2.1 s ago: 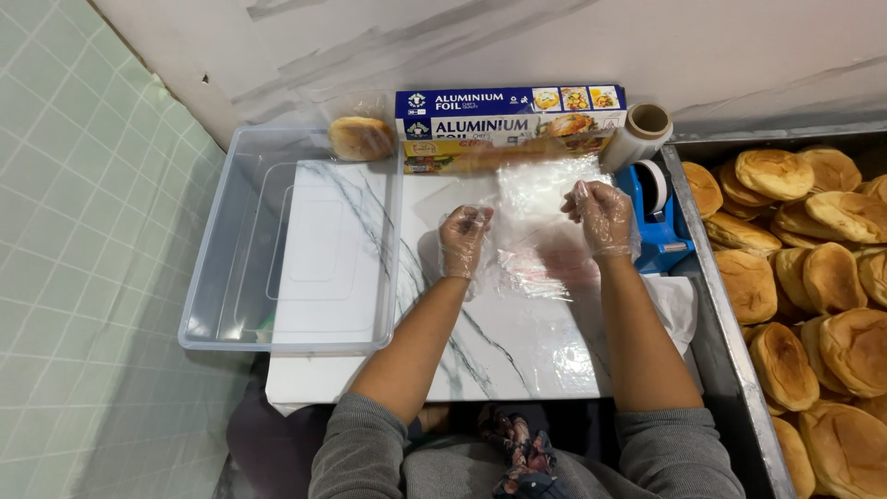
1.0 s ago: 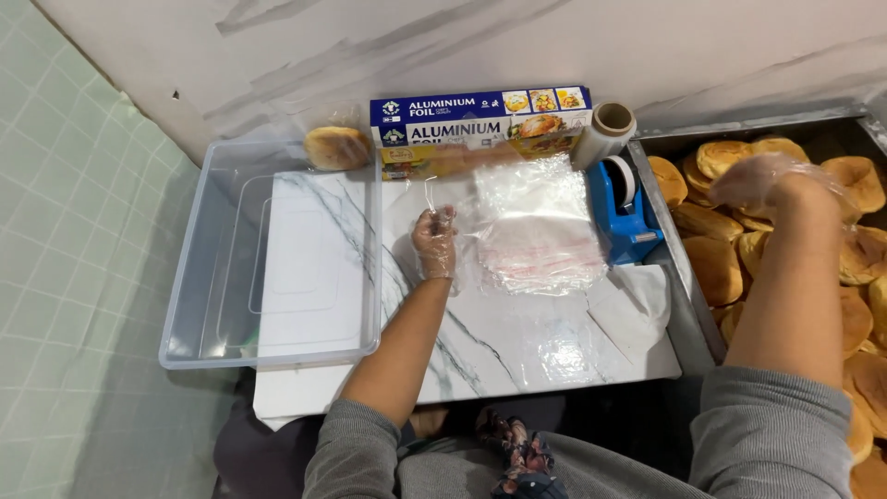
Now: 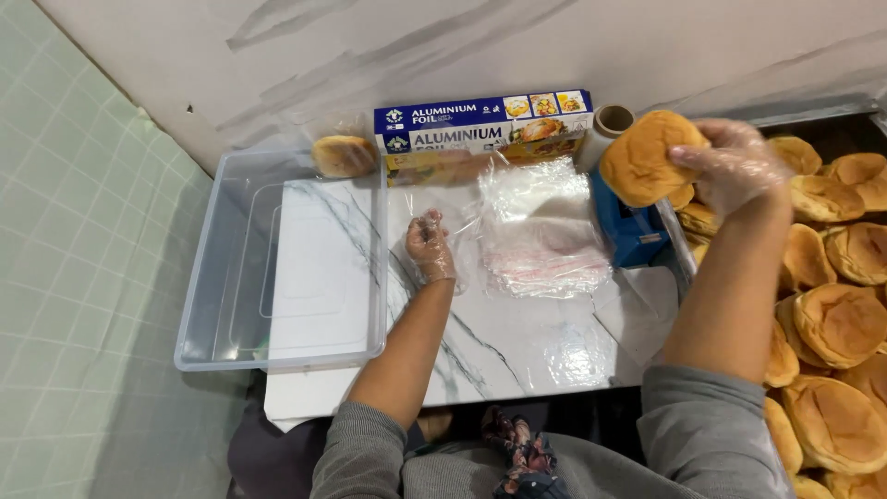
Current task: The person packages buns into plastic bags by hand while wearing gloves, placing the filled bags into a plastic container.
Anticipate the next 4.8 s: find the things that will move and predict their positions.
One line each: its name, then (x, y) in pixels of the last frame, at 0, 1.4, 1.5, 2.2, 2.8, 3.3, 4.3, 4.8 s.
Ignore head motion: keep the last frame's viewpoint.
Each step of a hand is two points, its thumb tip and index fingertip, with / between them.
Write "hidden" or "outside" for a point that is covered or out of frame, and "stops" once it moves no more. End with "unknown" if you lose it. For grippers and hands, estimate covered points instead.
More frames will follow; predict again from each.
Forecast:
golden bun: (651, 158) (515, 195) (511, 193) (514, 193) (499, 200) (482, 200) (494, 191) (486, 190)
clear plastic bag: (455, 202) (465, 197) (467, 196) (471, 196) (478, 190) (472, 186) stops
left hand: (431, 214)/(433, 216) (441, 206)/(441, 219) (449, 206)/(448, 218) (439, 204)/(454, 195) (431, 205)/(449, 200) (462, 220)/(453, 199) (481, 220)/(477, 222) (479, 221)/(478, 228)
right hand: (669, 155)/(671, 131) (529, 190)/(537, 178) (526, 191)/(533, 179) (525, 199)/(535, 174) (500, 219)/(499, 220) (490, 233)/(489, 223) (490, 217)/(500, 186) (482, 229)/(493, 205)

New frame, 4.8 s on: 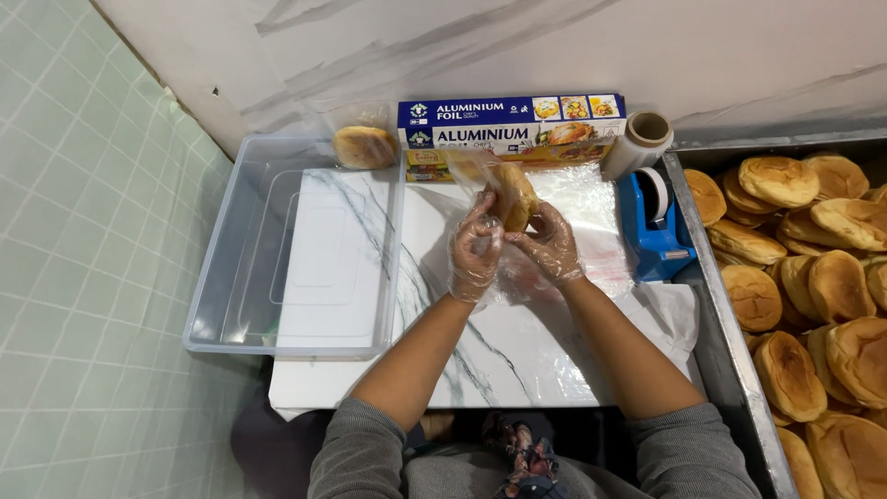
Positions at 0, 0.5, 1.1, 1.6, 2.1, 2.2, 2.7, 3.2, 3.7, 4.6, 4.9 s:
golden bun: (511, 195) (507, 201) (499, 215) (519, 189) (534, 185) (539, 183) (534, 186) (546, 183) (530, 214) (507, 219) (481, 204)
clear plastic bag: (495, 189) (486, 197) (497, 211) (523, 179) (536, 177) (541, 174) (537, 178) (548, 178) (542, 211) (524, 210) (505, 185)
left hand: (502, 228)/(500, 234) (514, 234)/(506, 240) (517, 235)/(516, 242) (498, 224)/(471, 194) (517, 231)/(499, 200) (519, 234)/(504, 203) (506, 230)/(487, 195) (491, 226)/(473, 188) (526, 247)/(515, 220) (511, 221)/(502, 212) (477, 201)/(477, 193)
right hand: (504, 235)/(517, 211) (509, 228)/(517, 211) (512, 226)/(513, 221) (517, 202)/(535, 204) (525, 202)/(520, 200) (532, 189)/(522, 187) (532, 185)/(525, 186) (553, 178)/(534, 177) (562, 223)/(552, 229) (545, 220)/(546, 203) (609, 175)/(590, 158)

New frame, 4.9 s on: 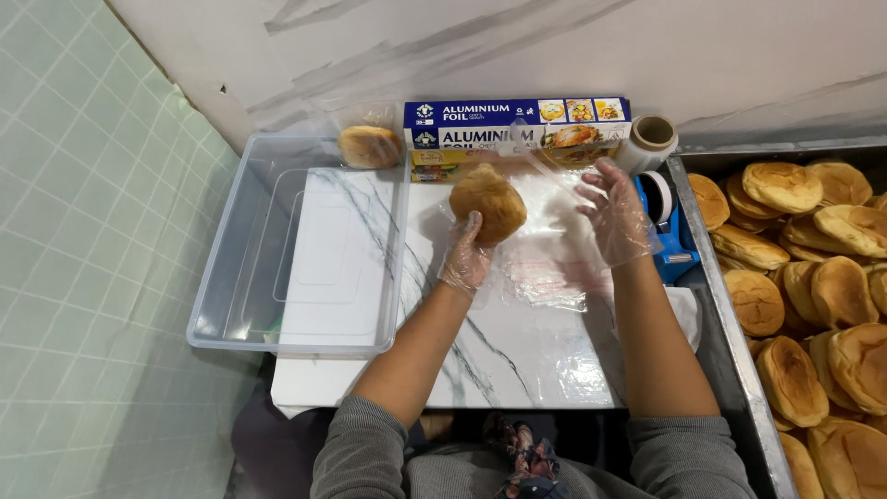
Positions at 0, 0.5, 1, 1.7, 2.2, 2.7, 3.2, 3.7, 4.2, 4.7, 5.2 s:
golden bun: (486, 205) (512, 210) (538, 213) (527, 237) (521, 238) (527, 231) (519, 233) (517, 233) (515, 234) (509, 233) (522, 229)
clear plastic bag: (510, 187) (525, 191) (545, 195) (534, 217) (528, 218) (531, 213) (522, 212) (520, 211) (517, 211) (513, 210) (524, 209)
left hand: (482, 202)/(482, 195) (493, 213)/(487, 196) (492, 214)/(490, 220) (496, 210)/(497, 218) (481, 203)/(482, 219) (511, 231)/(497, 201) (506, 220)/(494, 203) (501, 217)/(490, 206) (482, 204)/(488, 206) (474, 203)/(482, 214) (519, 226)/(497, 193)
right hand: (614, 179)/(596, 162) (527, 221)/(534, 205) (554, 216)/(562, 201) (545, 238)/(544, 219) (539, 238)/(537, 220) (545, 234)/(544, 215) (534, 230)/(534, 209) (558, 197)/(553, 197) (562, 196)/(555, 199) (552, 200)/(546, 196) (536, 224)/(540, 197)

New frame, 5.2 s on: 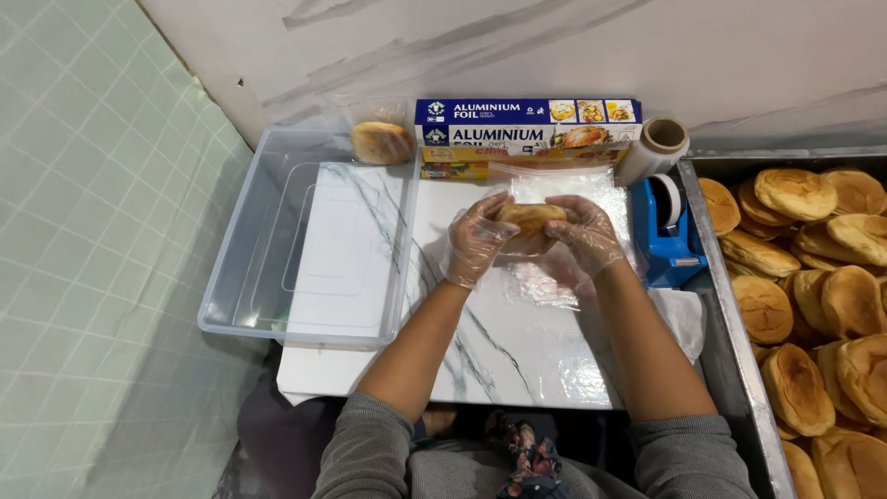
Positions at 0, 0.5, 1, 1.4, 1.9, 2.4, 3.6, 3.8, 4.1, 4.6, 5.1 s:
golden bun: (529, 227) (491, 236) (358, 160) (380, 156) stops
clear plastic bag: (532, 208) (499, 210) (359, 127) (377, 130) (378, 127) (375, 126) (374, 133) stops
clear plastic bag: hidden hidden hidden hidden hidden (562, 229) (545, 216) (538, 201) (537, 186) (509, 197) (515, 202)
left hand: (527, 224)/(506, 191) (485, 236)/(472, 199) (341, 146)/(332, 129) (370, 146)/(360, 131) (316, 146)/(341, 169) (325, 133)/(364, 145) (513, 226)/(508, 213) (491, 212)/(490, 195) (522, 218)/(508, 187) (510, 222)/(497, 217) (504, 221)/(493, 222)
right hand: (544, 223)/(548, 197) (566, 211)/(568, 200) (577, 200)/(579, 195) (578, 203)/(578, 198) (582, 200)/(583, 195) (573, 224)/(573, 208) (536, 220)/(535, 213) (563, 201)/(575, 173) (556, 215)/(560, 198) (540, 234)/(542, 211) (556, 211)/(544, 205)

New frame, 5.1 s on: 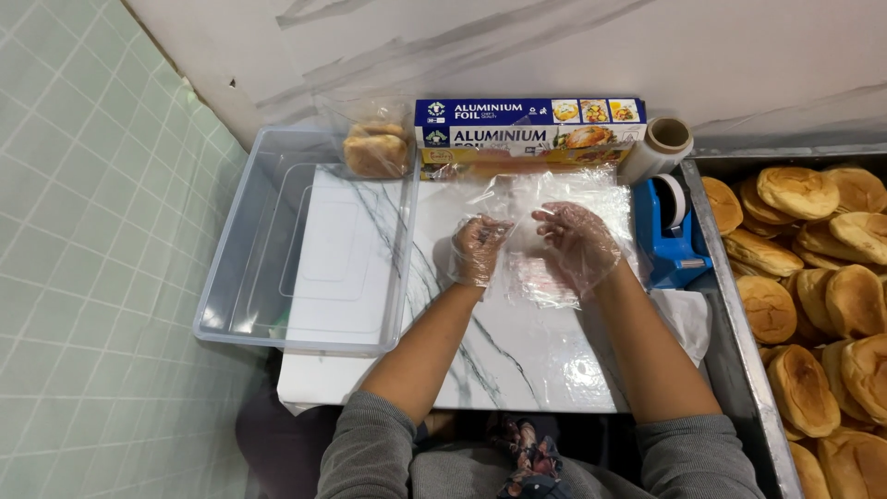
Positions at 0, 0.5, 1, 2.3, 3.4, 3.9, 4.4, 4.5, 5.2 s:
clear plastic bag: (518, 205) (534, 212) (548, 215) (544, 210) (528, 227) (530, 228) (538, 226) (537, 225) (502, 211)
left hand: (507, 225)/(496, 225) (532, 235)/(533, 225) (525, 235)/(525, 227) (518, 227)/(512, 209) (495, 207)/(504, 191) (505, 242)/(495, 215) (505, 218)/(516, 223) (503, 219)/(511, 225) (441, 210)/(463, 210)
right hand: (560, 214)/(548, 208) (560, 213)/(547, 191) (603, 197)/(563, 172) (541, 226)/(534, 192) (505, 251)/(497, 220) (509, 256)/(497, 217) (504, 251)/(497, 209) (507, 251)/(498, 208) (593, 215)/(593, 204)

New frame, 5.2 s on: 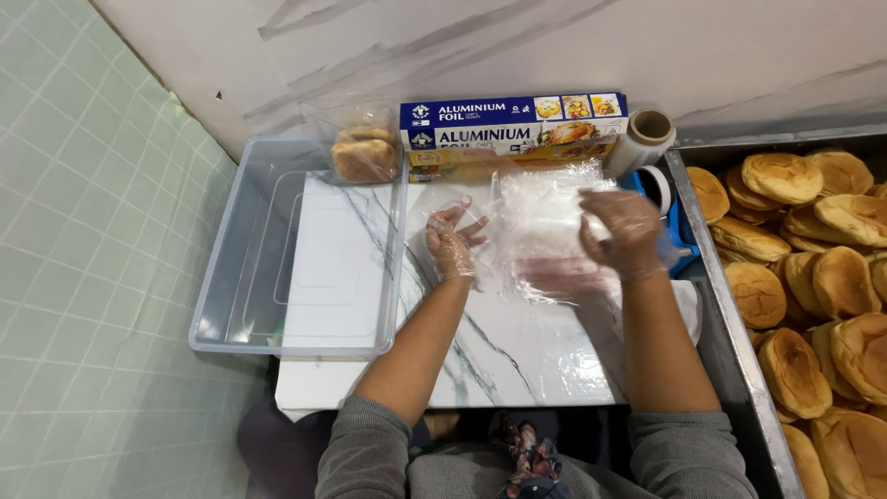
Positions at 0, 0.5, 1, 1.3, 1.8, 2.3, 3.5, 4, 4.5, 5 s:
pale golden bun: (750, 240) (750, 240) (778, 221) (744, 174) (735, 158) (714, 183) (721, 183) (721, 183) (721, 183) hidden
golden bun: (854, 220) (854, 220) (854, 220) (854, 220) (854, 220) (854, 220) (877, 206) (854, 153) (821, 143) (762, 166)
right hand: (582, 211)/(581, 200) (739, 249)/(748, 210) (772, 195)/(791, 205) (775, 170)/(766, 157) (770, 149)/(776, 131) (736, 175)/(745, 151) (847, 206)/outside (842, 165)/(857, 157) (813, 161)/(834, 137) (754, 171)/(757, 159)

